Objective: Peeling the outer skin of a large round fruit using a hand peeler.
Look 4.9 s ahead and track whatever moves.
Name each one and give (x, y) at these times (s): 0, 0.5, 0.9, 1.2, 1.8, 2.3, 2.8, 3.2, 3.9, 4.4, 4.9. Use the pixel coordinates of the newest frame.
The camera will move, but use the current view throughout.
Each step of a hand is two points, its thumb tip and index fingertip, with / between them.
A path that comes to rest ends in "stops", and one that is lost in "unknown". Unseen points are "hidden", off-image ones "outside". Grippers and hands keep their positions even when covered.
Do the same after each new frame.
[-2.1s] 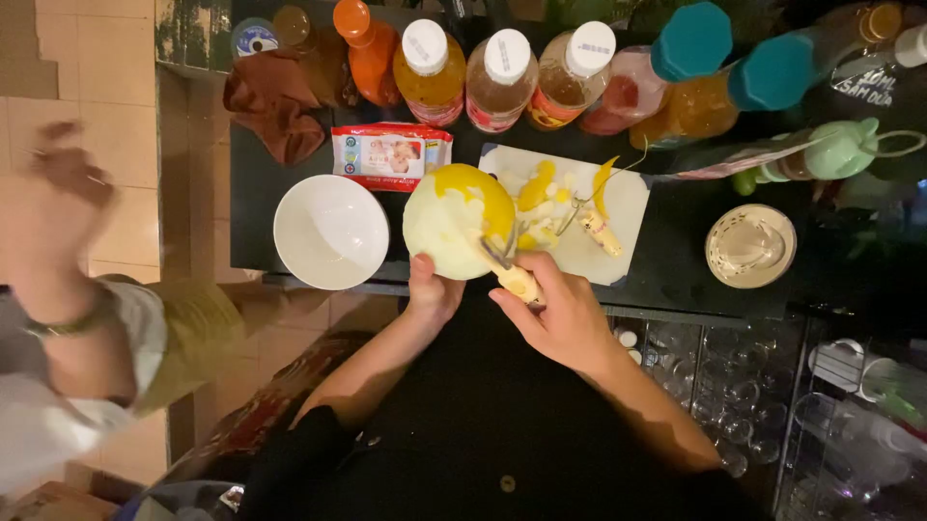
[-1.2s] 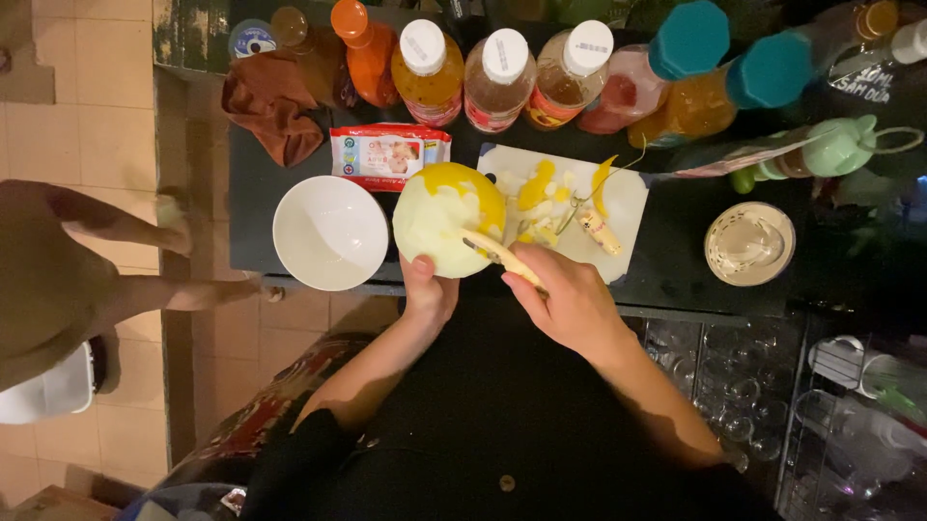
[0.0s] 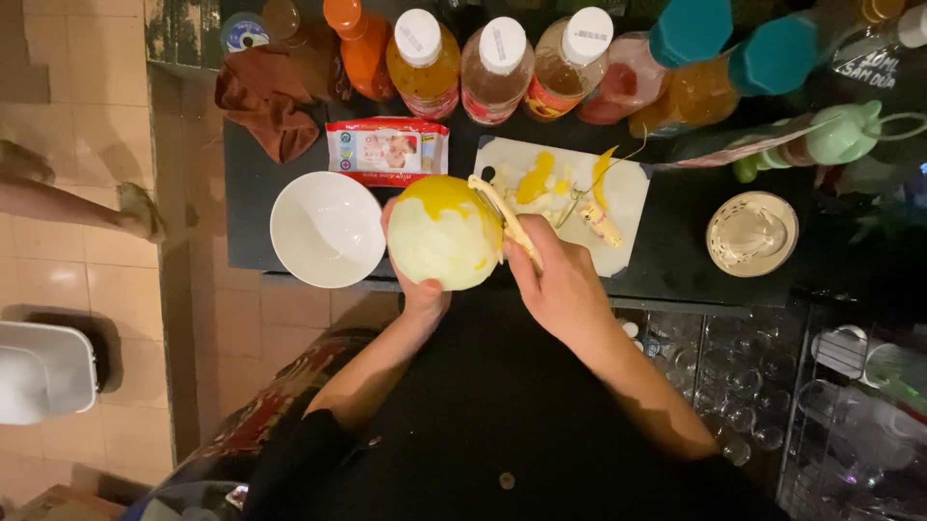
round yellow melon, partly peeled: (445, 233) (451, 239) (462, 226) (465, 227) (464, 229) (461, 234) (462, 236) (469, 242) (470, 229) (446, 223) (433, 218)
cream-colored hand peeler: (508, 220) (515, 218) (521, 203) (526, 206) (529, 225) (523, 237) (523, 232) (535, 211) (547, 228) (615, 187) (496, 255)
left hand: (442, 284)/(397, 201) (422, 281)/(426, 204) (431, 261)/(434, 199) (425, 253)/(445, 207) (422, 250)/(450, 218) (392, 245)/(448, 218) (416, 253)/(452, 221) (423, 263)/(454, 226) (450, 258)/(445, 190) (385, 232)/(440, 197) (392, 250)/(414, 205)
right hand: (511, 247)/(517, 223) (524, 241)/(524, 223) (530, 229)/(530, 214) (535, 228)/(532, 215) (539, 249)/(542, 232) (532, 263)/(539, 239) (529, 257)/(535, 236) (543, 240)/(546, 222) (497, 263)/(526, 209) (578, 205)/(606, 203) (499, 271)/(504, 248)

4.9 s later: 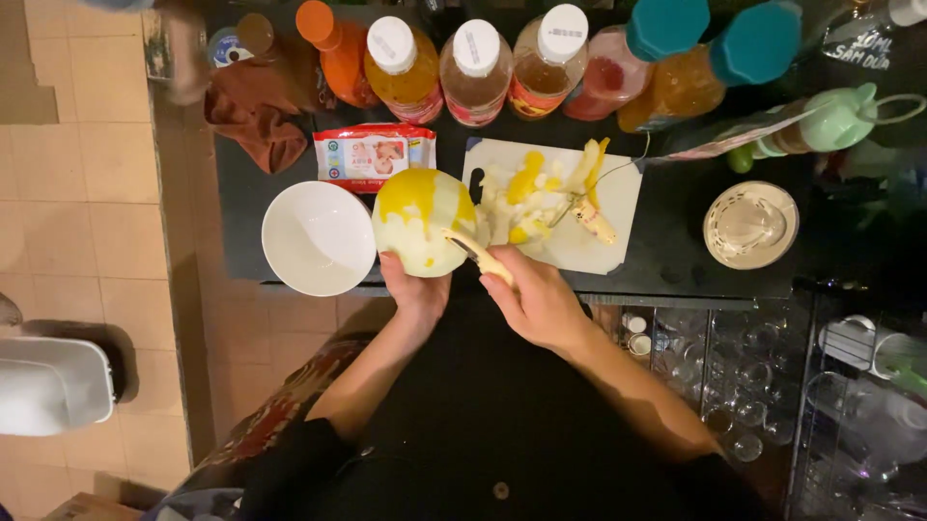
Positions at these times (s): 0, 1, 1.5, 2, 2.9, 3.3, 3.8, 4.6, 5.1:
round yellow melon, partly peeled: (424, 223) (433, 224) (435, 231) (443, 245) (442, 239) (443, 239) (441, 244) (423, 232) (433, 238)
cream-colored hand peeler: (485, 260) (484, 243) (490, 223) (511, 208) (499, 263) (498, 260) (498, 244) (493, 257) (489, 250)
left hand: (382, 257)/(406, 210) (399, 247)/(419, 210) (401, 264)/(422, 218) (401, 274)/(424, 233) (378, 258)/(441, 211) (388, 265)/(431, 223) (389, 272)/(430, 226) (354, 243)/(434, 198) (370, 258)/(418, 209)
right hand: (488, 276)/(493, 253) (484, 256)/(491, 233) (496, 244)/(500, 232) (517, 229)/(512, 234) (506, 282)/(508, 257) (500, 279)/(506, 257) (504, 261)/(507, 242) (504, 276)/(509, 252) (496, 268)/(502, 247)

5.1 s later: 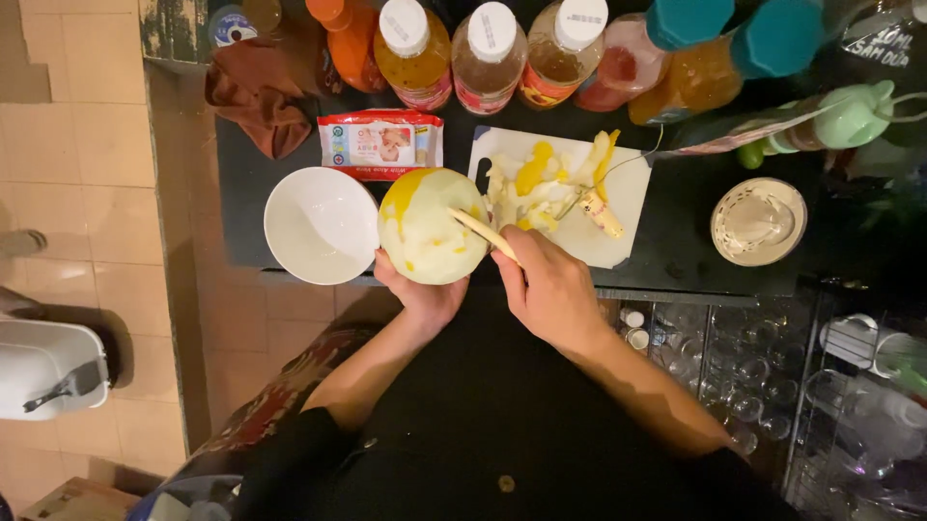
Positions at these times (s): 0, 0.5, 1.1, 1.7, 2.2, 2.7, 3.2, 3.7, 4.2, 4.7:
round yellow melon, partly peeled: (433, 226) (453, 253) (446, 223) (450, 220) (451, 230) (427, 226) (428, 223) (458, 246) (459, 243) (456, 232)
cream-colored hand peeler: (491, 237) (506, 194) (497, 254) (500, 252) (520, 223) (568, 221) (574, 233) (555, 235) (504, 267) (546, 220)
left hand: (370, 246)/(419, 197) (384, 266)/(430, 212) (382, 249)/(444, 195) (394, 251)/(437, 204) (407, 247)/(432, 212) (356, 244)/(422, 193) (360, 237)/(428, 192) (420, 283)/(448, 197) (423, 263)/(441, 206) (421, 246)/(433, 206)
right hand: (498, 255)/(505, 233) (513, 223)/(515, 208) (501, 278)/(507, 250) (506, 273)/(512, 243) (522, 246)/(523, 227) (555, 216)/(571, 182) (578, 214)/(594, 176) (558, 244)/(549, 232) (507, 286)/(508, 259) (538, 249)/(542, 234)

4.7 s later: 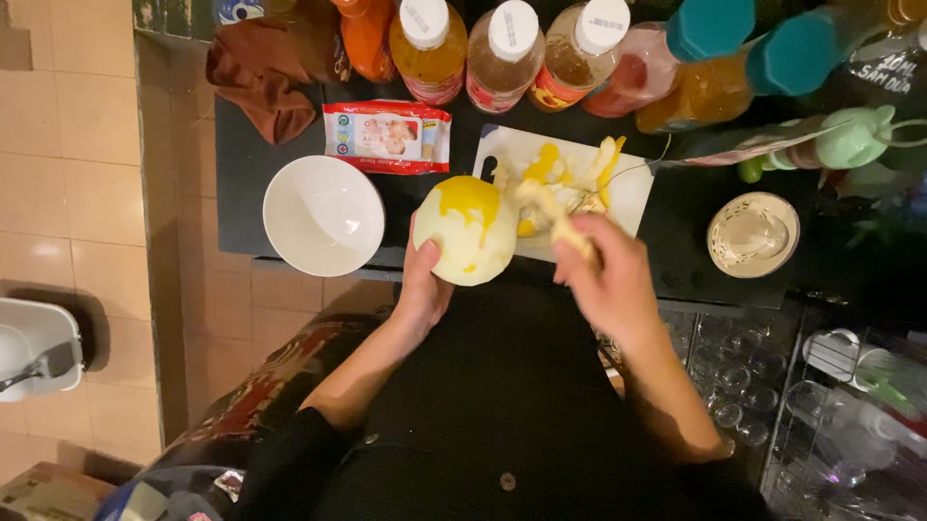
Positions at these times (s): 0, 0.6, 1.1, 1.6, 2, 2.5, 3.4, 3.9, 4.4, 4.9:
cream-colored hand peeler: (561, 224) (579, 250) (583, 247) (578, 233) (586, 229) (589, 240) (534, 267) (517, 260) (503, 258) (513, 275)
right hand: (551, 252)/(555, 237) (569, 233)/(565, 228) (582, 226)/(581, 198) (568, 209)/(570, 211) (599, 195)/(565, 223) (612, 196)/(566, 230) (557, 272)/(540, 260) (521, 281)/(521, 248) (508, 278)/(508, 250) (536, 293)/(533, 258)

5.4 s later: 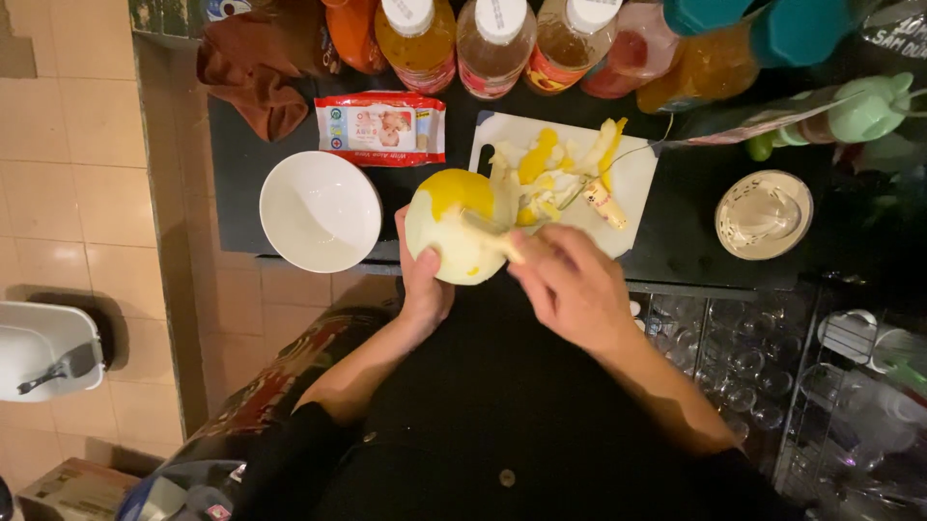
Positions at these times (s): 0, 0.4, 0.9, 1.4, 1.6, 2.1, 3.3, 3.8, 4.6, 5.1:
round yellow melon, partly peeled: (459, 227) (461, 226) (462, 237) (470, 243) (466, 242) (464, 259) (462, 248) stops
cream-colored hand peeler: (500, 242) (505, 267) (509, 223) (512, 270) (510, 257) (512, 215) (592, 240) stops
left hand: (432, 251)/(427, 206) (428, 250)/(431, 201) (440, 269)/(428, 207) (439, 274)/(444, 207) (435, 271)/(438, 209) (436, 290)/(440, 218) (413, 264)/(443, 214) (412, 255)/(455, 219) stops
right hand: (512, 279)/(509, 243) (525, 291)/(515, 257) (527, 259)/(528, 222) (540, 294)/(530, 263) (529, 289)/(522, 256) (527, 261)/(519, 232) (608, 234)/(573, 223) (611, 190)/(567, 216) (596, 202)/(590, 204) (610, 206)/(591, 195)

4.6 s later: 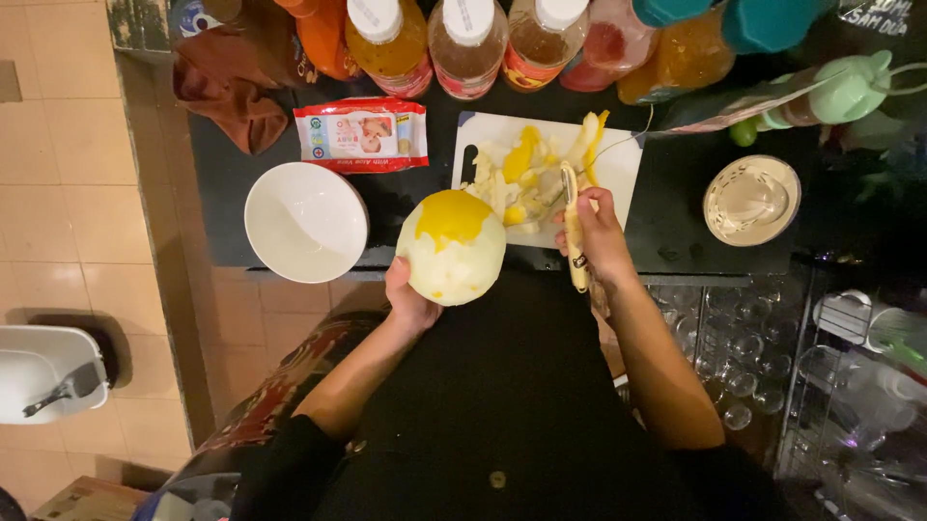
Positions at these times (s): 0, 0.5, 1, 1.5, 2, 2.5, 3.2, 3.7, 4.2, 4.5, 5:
round yellow melon, partly peeled: (450, 247) (450, 247) (449, 245) (456, 250) (456, 239) (456, 249) (459, 256) (448, 249) (456, 260) (453, 260) (472, 296)
cream-colored hand peeler: (574, 229) (581, 229) (586, 227) (549, 246) (520, 241) (509, 256) (505, 264) (508, 281) (506, 267) (502, 261) (516, 218)
left hand: (396, 260)/(438, 224) (394, 258)/(436, 224) (391, 255)/(438, 219) (406, 274)/(441, 212) (409, 248)/(433, 206) (409, 261)/(444, 206) (418, 279)/(440, 210) (393, 269)/(441, 223) (410, 282)/(439, 220) (423, 295)/(428, 229) (421, 330)/(458, 239)
right hand: (581, 197)/(576, 199) (597, 200)/(578, 189) (565, 213)/(576, 196) (562, 263)/(558, 236) (531, 261)/(528, 242) (522, 267)/(525, 253) (522, 279)/(521, 249) (531, 296)/(525, 265) (522, 288)/(526, 267) (515, 279)/(522, 259) (536, 243)/(547, 228)

